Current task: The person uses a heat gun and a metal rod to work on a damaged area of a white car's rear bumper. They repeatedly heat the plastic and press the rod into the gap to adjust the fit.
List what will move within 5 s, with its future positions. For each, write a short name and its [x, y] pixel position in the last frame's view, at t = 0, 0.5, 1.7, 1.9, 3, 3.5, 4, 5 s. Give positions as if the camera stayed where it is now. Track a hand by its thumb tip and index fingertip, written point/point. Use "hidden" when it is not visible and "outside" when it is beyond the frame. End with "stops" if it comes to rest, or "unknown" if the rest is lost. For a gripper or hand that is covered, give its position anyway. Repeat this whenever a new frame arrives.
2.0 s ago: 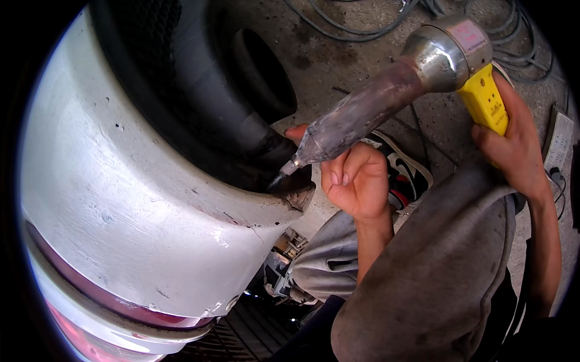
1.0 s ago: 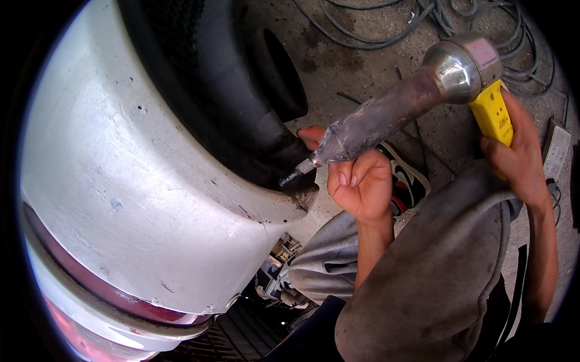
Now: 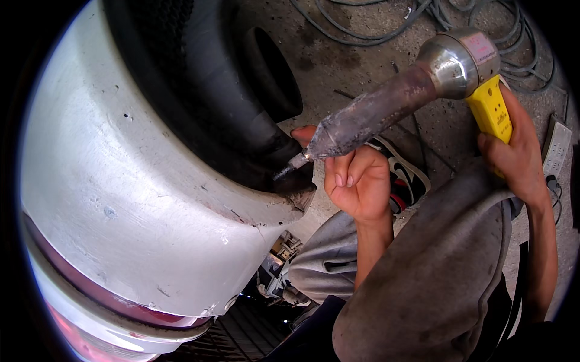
metal heat gun with yellow handle: [424, 83] [421, 83] [421, 85] [422, 86] [419, 87] [412, 89] [411, 91] [420, 67]
left hand: [321, 151]/[298, 146] [318, 151]/[317, 169] [321, 153]/[318, 171] [320, 150]/[321, 169] [317, 155]/[319, 172] [319, 151]/[317, 165] [323, 151]/[294, 141] [318, 148]/[315, 164]
right hand: [485, 142]/[476, 102] [481, 142]/[474, 99] [482, 144]/[474, 104] [481, 145]/[474, 105] [479, 144]/[471, 105] [472, 142]/[465, 101] [472, 141]/[462, 97] [482, 116]/[472, 74]

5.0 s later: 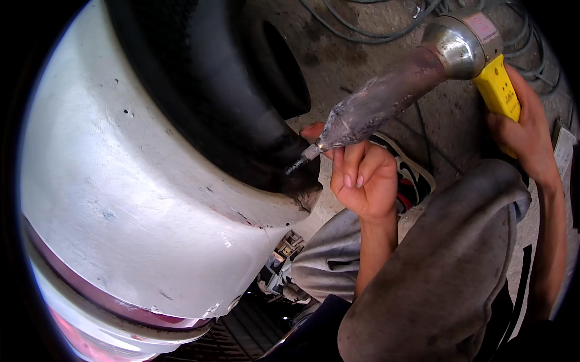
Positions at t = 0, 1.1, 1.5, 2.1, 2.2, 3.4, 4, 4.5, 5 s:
metal heat gun with yellow handle: [431, 66] [439, 50] [414, 57] [410, 84] [406, 87] [400, 95] stops
left hand: [327, 146]/[324, 163] [322, 175]/[292, 148] [313, 192]/[300, 158] [324, 213]/[311, 187] [322, 216]/[309, 188] unknown
right hand: [493, 119]/[484, 75] [498, 104]/[490, 64] [477, 104]/[461, 68] [474, 125]/[459, 86] [472, 129]/[456, 87] [464, 138]/[448, 96] [461, 132]/[456, 107] [460, 132]/[454, 106] [461, 136]/[449, 97]

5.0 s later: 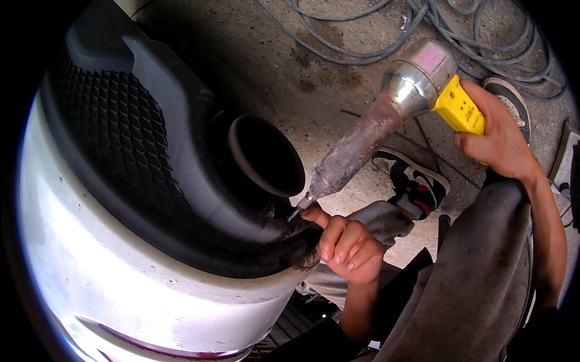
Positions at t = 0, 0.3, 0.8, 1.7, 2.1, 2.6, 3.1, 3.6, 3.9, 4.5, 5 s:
metal heat gun with yellow handle: [394, 104] [395, 105] [392, 104] [404, 108] [394, 114] [406, 99] [410, 95] [411, 93] [401, 107] [397, 109] [387, 115]
right hand: [464, 140]/[450, 95] [466, 142]/[448, 92] [465, 143]/[447, 95] [476, 149]/[466, 95] [470, 149]/[458, 98] [482, 149]/[473, 89] [488, 143]/[484, 79] [488, 143]/[484, 81] [483, 145]/[479, 83] [483, 144]/[479, 84] [478, 149]/[474, 94]

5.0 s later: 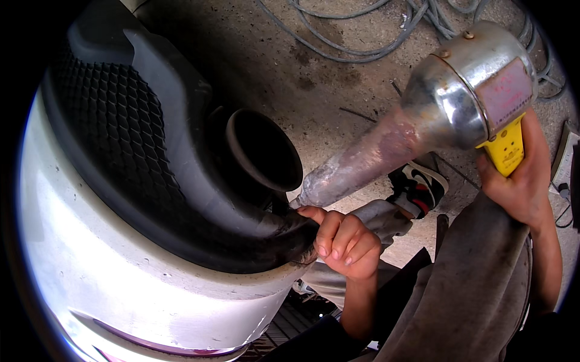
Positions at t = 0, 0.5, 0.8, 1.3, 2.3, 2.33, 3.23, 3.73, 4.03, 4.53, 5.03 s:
metal heat gun with yellow handle: [420, 123] [444, 125] [439, 126] [485, 86] hidden hidden hidden hidden hidden hidden hidden
left hand: [316, 235]/[300, 209] [320, 232]/[299, 208] [318, 232]/[298, 206] [319, 227]/[298, 196] [328, 220]/[315, 187] [329, 222]/[316, 188] [334, 226]/[322, 193] [325, 219]/[317, 217] [323, 212]/[313, 199] [327, 222]/[319, 204] [309, 212]/[300, 188]
right hand: [490, 160]/[490, 104] [506, 163]/[507, 102] [505, 163]/[507, 102] [525, 158]/[531, 110] [389, 208]/[371, 167] [374, 218]/[355, 173] [335, 233]/[318, 197] [348, 204]/[328, 192] [350, 219]/[350, 220] [335, 247]/[349, 243] unknown

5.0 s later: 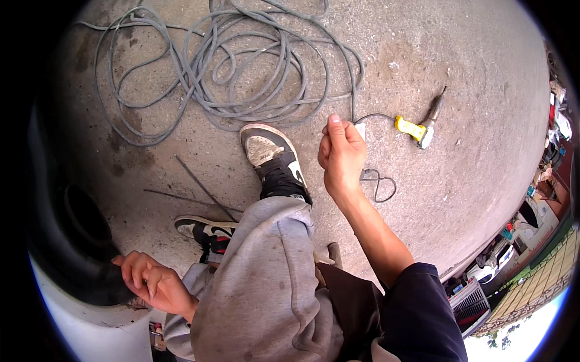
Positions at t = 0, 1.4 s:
right hand: [336, 118]/[332, 133] [427, 124]/[421, 123]

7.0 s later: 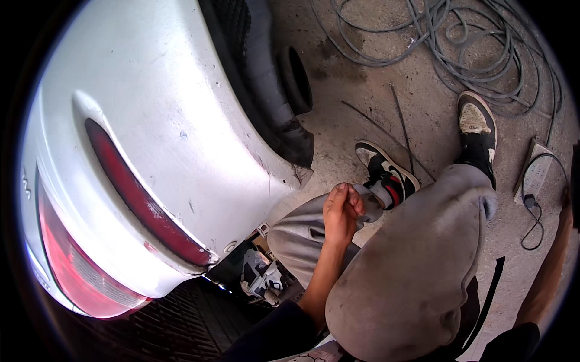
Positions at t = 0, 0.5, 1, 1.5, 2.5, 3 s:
left hand: [337, 188]/[348, 193] [335, 235]/[338, 234] [326, 273]/[318, 265] [339, 261]/[350, 250] [336, 260]/[332, 257] [340, 258]/[341, 253]
right hand: [573, 180]/[567, 182] [570, 191]/[569, 190] [509, 323]/[525, 303] unknown

